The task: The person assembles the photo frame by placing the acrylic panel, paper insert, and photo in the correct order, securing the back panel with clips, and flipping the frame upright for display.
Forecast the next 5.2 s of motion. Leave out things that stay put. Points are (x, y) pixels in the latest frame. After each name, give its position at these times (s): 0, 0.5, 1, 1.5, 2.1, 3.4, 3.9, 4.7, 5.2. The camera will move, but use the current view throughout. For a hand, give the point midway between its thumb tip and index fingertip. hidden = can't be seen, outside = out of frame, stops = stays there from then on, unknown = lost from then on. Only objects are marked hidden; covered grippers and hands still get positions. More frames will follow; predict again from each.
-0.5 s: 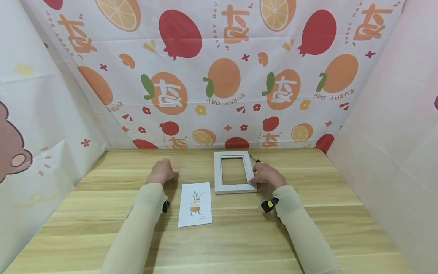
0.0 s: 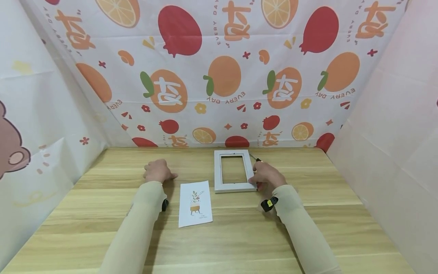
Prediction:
clear acrylic panel: (162, 174) (161, 174) (159, 174) (161, 174) (160, 173) (159, 173) (165, 172) (179, 172) (194, 169)
left hand: (159, 173) (159, 175) (155, 173) (157, 173) (155, 172) (149, 164) (156, 163) (169, 163) (182, 165)

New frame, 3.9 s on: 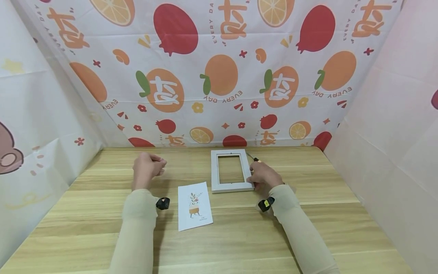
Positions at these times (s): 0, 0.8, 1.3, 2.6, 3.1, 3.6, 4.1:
clear acrylic panel: (162, 172) (176, 172) (192, 169) (219, 169) (223, 169) (227, 169) (228, 169)
left hand: (152, 163) (166, 163) (179, 165) (200, 165) (202, 165) (205, 168) (206, 166)

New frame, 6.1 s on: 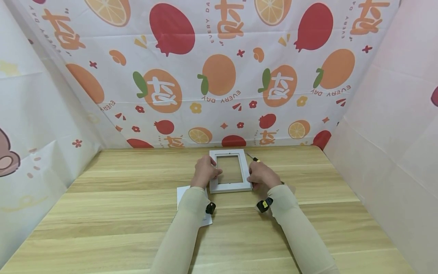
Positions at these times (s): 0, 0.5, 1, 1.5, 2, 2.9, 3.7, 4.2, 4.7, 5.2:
white photo card with plant print: (204, 213) (204, 213) (204, 213) (204, 213) (204, 213) (204, 213) (204, 213) (191, 206) stops
left hand: (207, 169) (207, 171) (210, 174) (210, 176) (208, 176) (204, 180) (201, 216) (200, 218) (199, 215) (199, 206)

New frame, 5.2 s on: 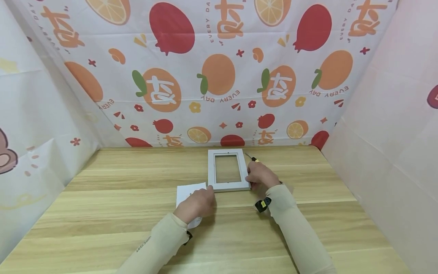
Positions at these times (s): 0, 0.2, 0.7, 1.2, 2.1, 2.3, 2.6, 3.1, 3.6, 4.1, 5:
white photo card with plant print: (191, 205) (189, 206) (184, 209) (188, 212) (192, 207) (191, 208) (191, 207) (197, 202) (208, 193) (212, 186) (221, 168)
left hand: (198, 205) (197, 208) (193, 206) (192, 204) (185, 198) (185, 198) (185, 197) (189, 192) (200, 178) (197, 175) (205, 160)

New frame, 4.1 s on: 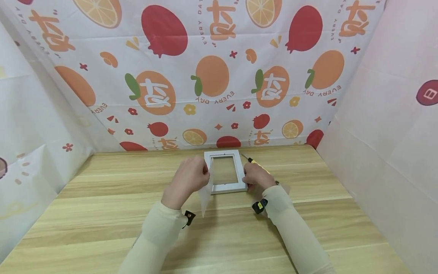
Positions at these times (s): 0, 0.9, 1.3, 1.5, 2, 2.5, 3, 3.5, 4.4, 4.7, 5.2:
white photo card with plant print: (206, 188) (215, 170) (215, 164) (215, 162) (215, 165) (219, 167) (222, 168) stops
left hand: (193, 178) (201, 162) (201, 159) (201, 157) (193, 162) (194, 166) (197, 166) (200, 168) stops

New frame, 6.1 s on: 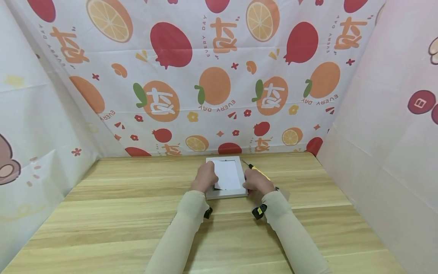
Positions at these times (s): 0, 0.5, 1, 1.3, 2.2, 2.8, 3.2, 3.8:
left hand: (202, 177) (202, 177) (207, 181) (207, 180) (207, 179) (195, 184) stops
right hand: (234, 186) (234, 186) (234, 186) (234, 186) (233, 186) (234, 186) (235, 186) (247, 185)

